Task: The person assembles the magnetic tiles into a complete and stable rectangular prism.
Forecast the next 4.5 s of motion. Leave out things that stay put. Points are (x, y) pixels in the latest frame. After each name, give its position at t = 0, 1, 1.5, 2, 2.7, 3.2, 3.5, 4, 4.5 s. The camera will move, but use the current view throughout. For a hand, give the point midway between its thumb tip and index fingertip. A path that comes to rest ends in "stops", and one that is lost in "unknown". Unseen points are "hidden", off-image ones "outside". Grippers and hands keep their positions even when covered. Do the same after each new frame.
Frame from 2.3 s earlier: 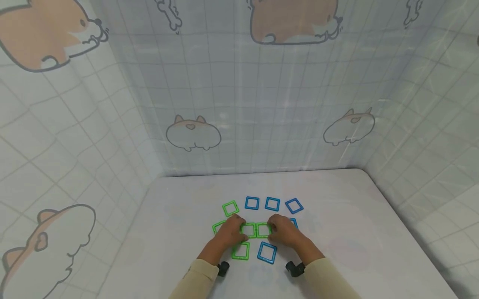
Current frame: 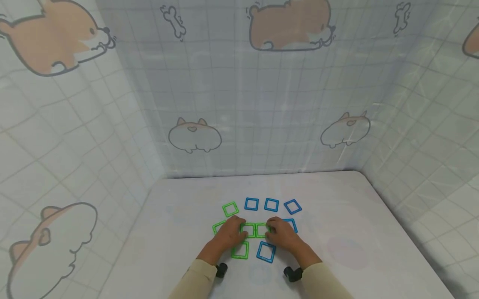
left hand: (240, 229) (244, 219) (244, 215) (244, 210) (246, 210) (246, 213) (246, 216) (247, 221) (248, 213)

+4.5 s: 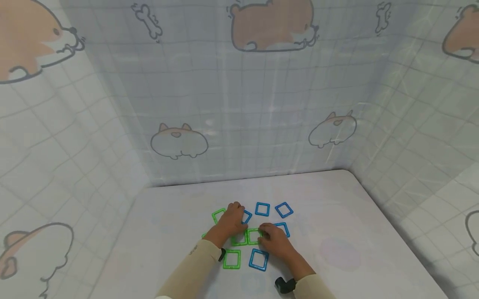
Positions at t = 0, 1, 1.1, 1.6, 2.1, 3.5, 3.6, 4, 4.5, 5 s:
blue square magnetic tile: (244, 217) (245, 218) (245, 218) (242, 217) (242, 215) (230, 218) (229, 219) (227, 222) (226, 225) (228, 230)
left hand: (238, 219) (240, 223) (240, 223) (236, 222) (238, 218) (225, 221) (224, 222) (222, 225) (221, 227) (222, 233)

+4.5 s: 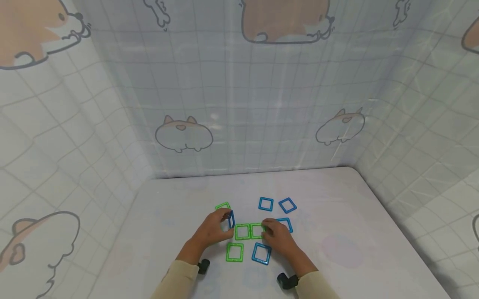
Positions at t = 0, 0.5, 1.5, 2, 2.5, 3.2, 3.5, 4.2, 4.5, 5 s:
blue square magnetic tile: (231, 220) (233, 225) stops
left hand: (226, 222) (227, 228) stops
right hand: (255, 230) (255, 229) (255, 230) (255, 230) (255, 232) (259, 223) (262, 219) (264, 211) (262, 208) (260, 206)

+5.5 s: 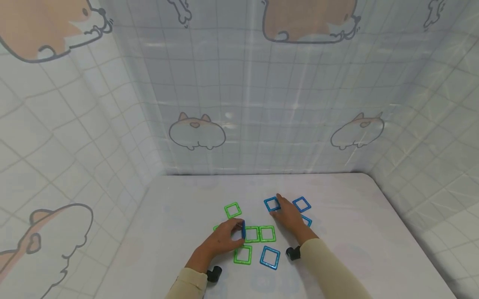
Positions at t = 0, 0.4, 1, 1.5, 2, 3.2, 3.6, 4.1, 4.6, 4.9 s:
blue square magnetic tile: (272, 204) (272, 204) (273, 203) (277, 203) (280, 205) (279, 210) (274, 212) (268, 216) (260, 219) (256, 221)
right hand: (268, 205) (265, 206) (266, 207) (271, 209) (277, 207) (278, 213) (273, 214) (267, 218) (259, 221) (255, 223)

